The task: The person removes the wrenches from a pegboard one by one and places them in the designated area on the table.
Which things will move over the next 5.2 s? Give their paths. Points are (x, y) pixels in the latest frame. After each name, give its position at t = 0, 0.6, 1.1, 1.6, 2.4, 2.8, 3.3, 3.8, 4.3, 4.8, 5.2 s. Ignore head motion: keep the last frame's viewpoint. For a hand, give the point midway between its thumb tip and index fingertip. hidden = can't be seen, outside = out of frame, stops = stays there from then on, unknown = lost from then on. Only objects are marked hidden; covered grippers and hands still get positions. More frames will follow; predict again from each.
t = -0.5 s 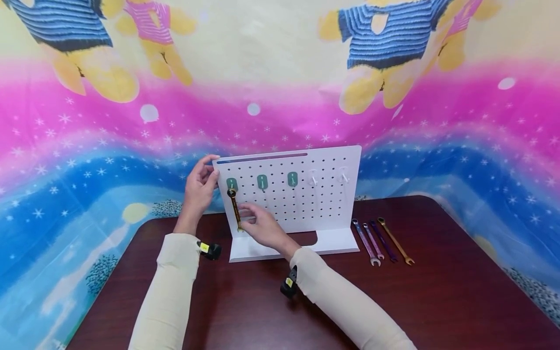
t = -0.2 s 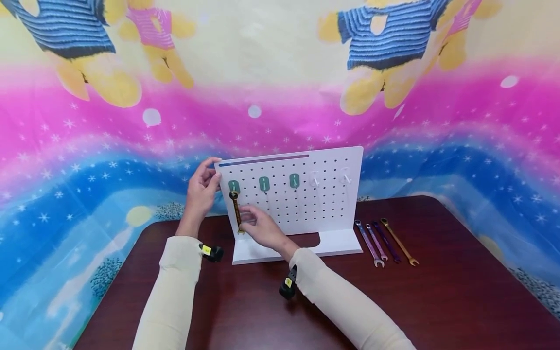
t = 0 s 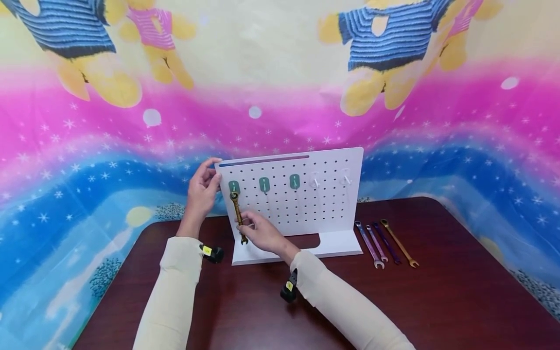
shiny gold combination wrench: (239, 218) (241, 223) (241, 225) (240, 224) (265, 234) (292, 241) (327, 244) (358, 244) (384, 239) (400, 235) (409, 238)
right hand: (239, 224) (241, 225) (241, 225) (239, 222) (265, 233) (291, 241) (326, 241) (356, 237) (384, 234) (400, 230) (409, 233)

